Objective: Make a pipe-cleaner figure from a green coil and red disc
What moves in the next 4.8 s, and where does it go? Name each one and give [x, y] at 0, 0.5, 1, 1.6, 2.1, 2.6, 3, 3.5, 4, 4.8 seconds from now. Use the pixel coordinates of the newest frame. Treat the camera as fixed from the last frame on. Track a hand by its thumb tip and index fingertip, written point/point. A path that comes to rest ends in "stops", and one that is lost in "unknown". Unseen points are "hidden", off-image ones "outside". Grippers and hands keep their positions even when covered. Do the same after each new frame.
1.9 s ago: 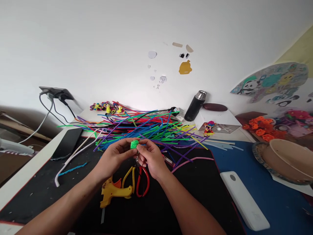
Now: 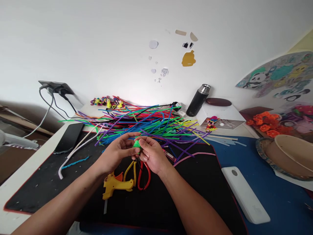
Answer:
green pipe-cleaner coil: [137, 144] [135, 144] [137, 144] [138, 144] [137, 142] [135, 143] [135, 143] [142, 137] [161, 140] [162, 144]
left hand: [141, 149]/[141, 135] [140, 150]/[140, 134] [141, 150]/[141, 138] [142, 149]/[142, 138] [140, 146]/[139, 138] [139, 146]/[137, 137] [139, 147]/[139, 139] [146, 141]/[145, 130] [162, 144]/[166, 140] [161, 147]/[166, 144]
right hand: [140, 139]/[136, 141] [138, 140]/[138, 145] [140, 140]/[140, 143] [141, 138]/[141, 144] [141, 137]/[140, 145] [137, 140]/[136, 143] [137, 140]/[137, 143] [147, 132]/[144, 139] [171, 120]/[160, 128] [168, 123]/[157, 132]

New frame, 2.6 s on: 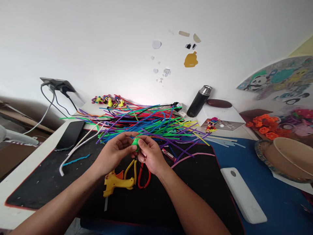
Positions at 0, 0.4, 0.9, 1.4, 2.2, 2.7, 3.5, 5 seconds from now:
green pipe-cleaner coil: [136, 142] [136, 142] [143, 136] [162, 140] [163, 144] [164, 140] [153, 125] [150, 127]
left hand: [140, 145]/[139, 136] [141, 146]/[141, 138] [147, 140]/[146, 129] [163, 144]/[167, 139] [162, 147]/[167, 144] [165, 145]/[166, 138] [155, 125]/[154, 120] [156, 131]/[154, 127]
right hand: [139, 139]/[137, 142] [139, 139]/[138, 142] [148, 132]/[146, 139] [173, 120]/[162, 128] [169, 123]/[158, 131] [170, 122]/[159, 130] [160, 124]/[155, 130] [153, 129]/[153, 131]

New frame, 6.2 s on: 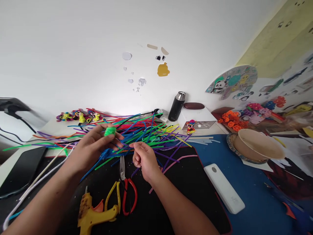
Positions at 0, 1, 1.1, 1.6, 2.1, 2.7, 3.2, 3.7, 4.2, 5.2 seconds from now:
green pipe-cleaner coil: [111, 131] [93, 137] [92, 138] [96, 139] [100, 140] [100, 140] [103, 142] [103, 141] [101, 142] [106, 144]
red pipe cleaner: hidden hidden hidden hidden hidden hidden hidden [134, 89] [123, 81] [159, 146]
red pipe cleaner: hidden hidden hidden hidden hidden hidden hidden [131, 90] [113, 82] [159, 158]
red pipe cleaner: hidden hidden hidden hidden hidden hidden hidden [134, 90] [128, 93] [157, 148]
left hand: [118, 134]/[115, 131] [97, 140]/[98, 138] [95, 139]/[98, 138] [99, 139]/[102, 137] [103, 141]/[106, 140] [104, 141]/[107, 141] [106, 142]/[109, 142] [107, 142]/[110, 142] [105, 145]/[108, 141] [110, 147]/[112, 145]
right hand: [133, 143]/[130, 148] [146, 115]/[146, 121] [149, 117]/[149, 121] [135, 128]/[137, 126] [141, 119]/[142, 120] [140, 126]/[142, 125] [140, 124]/[141, 125] [145, 107]/[147, 111] [130, 111]/[139, 116] [155, 150]/[163, 156]

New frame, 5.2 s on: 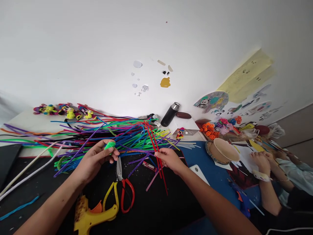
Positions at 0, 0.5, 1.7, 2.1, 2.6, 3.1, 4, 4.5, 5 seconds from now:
green pipe-cleaner coil: [110, 145] [110, 147] [109, 148] [104, 150] [106, 155] [115, 150] [120, 153] stops
red pipe cleaner: [155, 149] [153, 148] [137, 140] [130, 133] [134, 132] [133, 136] [125, 128] [129, 127] [129, 126]
left hand: [115, 148]/[114, 146] [117, 149]/[115, 146] [117, 148]/[120, 142] [113, 143]/[116, 145] [116, 145]/[117, 147] [115, 147]/[122, 143] [121, 154]/[121, 147] [121, 153]/[122, 148] [124, 154]/[123, 149]
right hand: [153, 152]/[158, 157] [157, 154]/[162, 160] [137, 160]/[133, 166] [125, 148]/[122, 153] [127, 149]/[123, 154] [127, 152]/[126, 159] [128, 153]/[120, 154] [128, 152]/[120, 151] [129, 152]/[121, 151]

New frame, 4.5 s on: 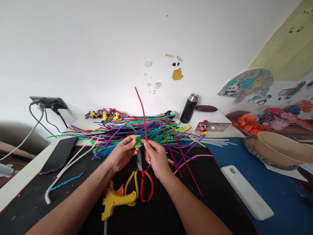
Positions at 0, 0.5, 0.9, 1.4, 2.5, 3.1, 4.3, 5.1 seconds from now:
green pipe-cleaner coil: [138, 142] [139, 142] [139, 142] [135, 138] [135, 138] [128, 134] [114, 116] [136, 150]
red pipe cleaner: [144, 117] [144, 116] [141, 115] [140, 115] [134, 115] [142, 138] [126, 129] [143, 118]
left hand: [138, 141]/[140, 138] [140, 141]/[141, 139] [139, 141]/[140, 139] [135, 137]/[135, 133] [136, 138]/[136, 137] [131, 130]/[134, 130] [115, 112]/[112, 113] [141, 149]/[140, 147]
right hand: [144, 140]/[138, 141] [145, 140]/[139, 141] [143, 140]/[138, 141] [143, 140]/[137, 141] [142, 142]/[136, 142] [140, 142]/[138, 153] [137, 146]/[138, 156] [156, 132]/[152, 141]

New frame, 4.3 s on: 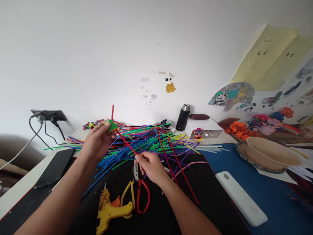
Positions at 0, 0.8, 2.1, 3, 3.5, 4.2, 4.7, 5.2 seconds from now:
green pipe-cleaner coil: [112, 126] [133, 159] [130, 160] stops
red pipe cleaner: [123, 138] [139, 128] [120, 130] [118, 136] [118, 132] [117, 120] [115, 121] [120, 124]
left hand: [113, 122]/[111, 123] [138, 158]/[137, 155] [135, 144]/[136, 146] [142, 149]/[143, 147] [144, 148]/[144, 149] [143, 146]/[139, 150] [142, 149]/[140, 150] [143, 148]/[140, 148]
right hand: [133, 154]/[135, 164] [151, 140]/[148, 149] [137, 151]/[137, 161] [148, 143]/[148, 147] [148, 143]/[147, 147] [141, 151]/[140, 158] [142, 148]/[141, 153] [142, 148]/[142, 150]

